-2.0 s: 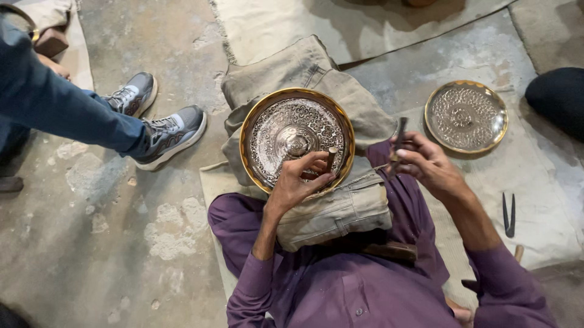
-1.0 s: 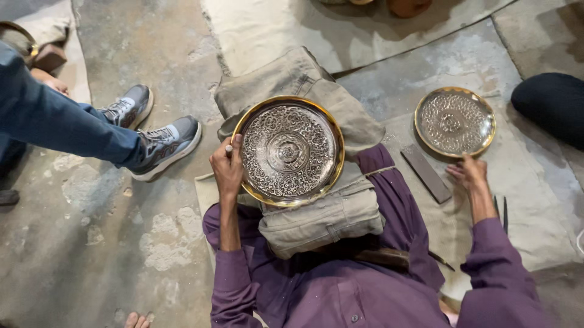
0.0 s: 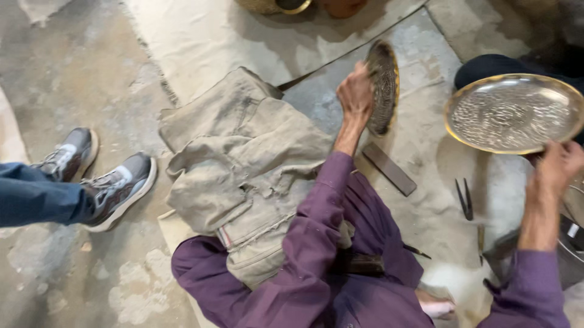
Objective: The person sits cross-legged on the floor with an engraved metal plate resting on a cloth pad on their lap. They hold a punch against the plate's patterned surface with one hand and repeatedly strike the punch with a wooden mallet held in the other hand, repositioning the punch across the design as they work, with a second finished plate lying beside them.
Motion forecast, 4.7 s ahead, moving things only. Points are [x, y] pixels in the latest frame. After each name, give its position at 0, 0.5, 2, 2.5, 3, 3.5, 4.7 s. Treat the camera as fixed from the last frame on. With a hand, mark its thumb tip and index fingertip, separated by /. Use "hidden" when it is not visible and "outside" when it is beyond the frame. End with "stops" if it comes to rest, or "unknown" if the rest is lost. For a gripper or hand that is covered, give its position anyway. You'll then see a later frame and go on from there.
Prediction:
densely engraved gold-rimmed metal plate: [382, 88] [412, 131] stops
gold-rimmed metal plate with outline floral pattern: [514, 113] [504, 136] [259, 160] [260, 162] [268, 171] stops
small metal punch: hidden hidden [222, 218] [224, 215] [227, 223] [227, 228] [231, 236]
left hand: [369, 56]/[370, 54] [406, 130]/[402, 129] [234, 207]/[236, 209] [241, 207]/[236, 208] [244, 217]/[236, 211] [245, 220]/[235, 212] [247, 226]/[246, 226]
right hand: [549, 121]/[554, 112] [539, 176]/[547, 166] [318, 196]/[315, 186] [321, 189]/[314, 183] [249, 111]/[257, 122] [253, 115]/[271, 132] [339, 195]/[340, 191]

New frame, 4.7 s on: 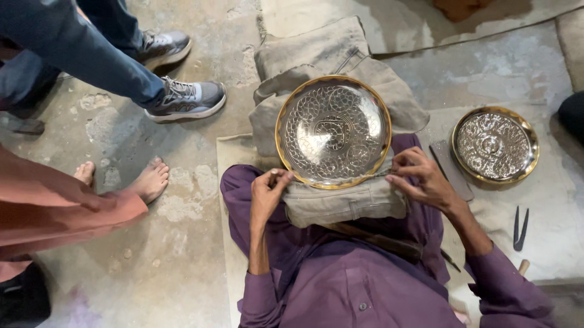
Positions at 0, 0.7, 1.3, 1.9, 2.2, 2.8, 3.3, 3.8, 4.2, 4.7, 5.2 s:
small metal punch: [275, 178] [278, 180] [266, 167] [330, 147] [338, 145] [343, 149] [345, 148] [346, 147] [346, 150] stops
long wooden mallet stick: [376, 241] [376, 241] [376, 241] [367, 237] [378, 235] [448, 151] [426, 130] [433, 127] [440, 133] stops
left hand: [293, 174]/[290, 175] [294, 173]/[289, 173] [276, 165]/[273, 159] [339, 158]/[328, 135] [343, 161]/[333, 135] [347, 166]/[342, 141] stops
right hand: [389, 179]/[391, 176] [374, 174]/[381, 169] [377, 182]/[378, 174] [381, 242]/[376, 231] [396, 243]/[394, 230] [442, 192]/[443, 167] [431, 150]/[413, 116] [437, 146]/[416, 118] [439, 150]/[418, 120] stops

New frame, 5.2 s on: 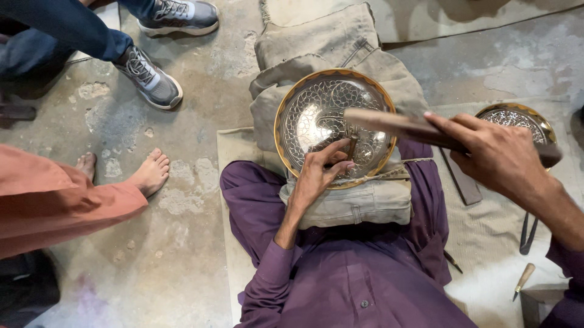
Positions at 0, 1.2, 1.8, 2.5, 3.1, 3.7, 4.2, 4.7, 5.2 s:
small metal punch: [352, 149] [351, 150] [352, 151] [352, 152] [352, 152] [353, 154] [352, 153] [351, 154] [277, 164]
long wooden mallet stick: [449, 135] [433, 135] [447, 142] [427, 132] [437, 144] [442, 148] [444, 148] [435, 144] [392, 159]
left hand: [351, 165]/[349, 139] [350, 167]/[350, 141] [351, 168]/[350, 142] [350, 168]/[351, 143] [351, 170]/[350, 144] [350, 169]/[350, 146] [351, 170]/[352, 145] [350, 172]/[349, 146] [294, 173]/[288, 159]
right hand: [449, 153]/[432, 117] [445, 155]/[432, 120] [443, 157]/[429, 124] [443, 157]/[430, 122] [444, 161]/[429, 127] [443, 161]/[429, 125] [443, 163]/[427, 130] [444, 162]/[427, 129] [410, 182]/[409, 156]

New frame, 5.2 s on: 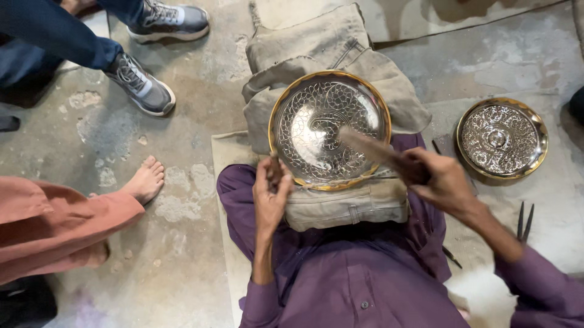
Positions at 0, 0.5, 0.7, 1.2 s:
small metal punch: [273, 167] [286, 191] [292, 189] [280, 165]
long wooden mallet stick: [388, 158] [370, 154] [368, 165] [386, 150]
left hand: [291, 175]/[284, 161] [298, 188]/[296, 179] [302, 188]/[301, 177] [290, 169]/[289, 156]
right hand: [406, 180]/[404, 154] [389, 176]/[385, 150] [389, 184]/[386, 159] [397, 181]/[394, 153]

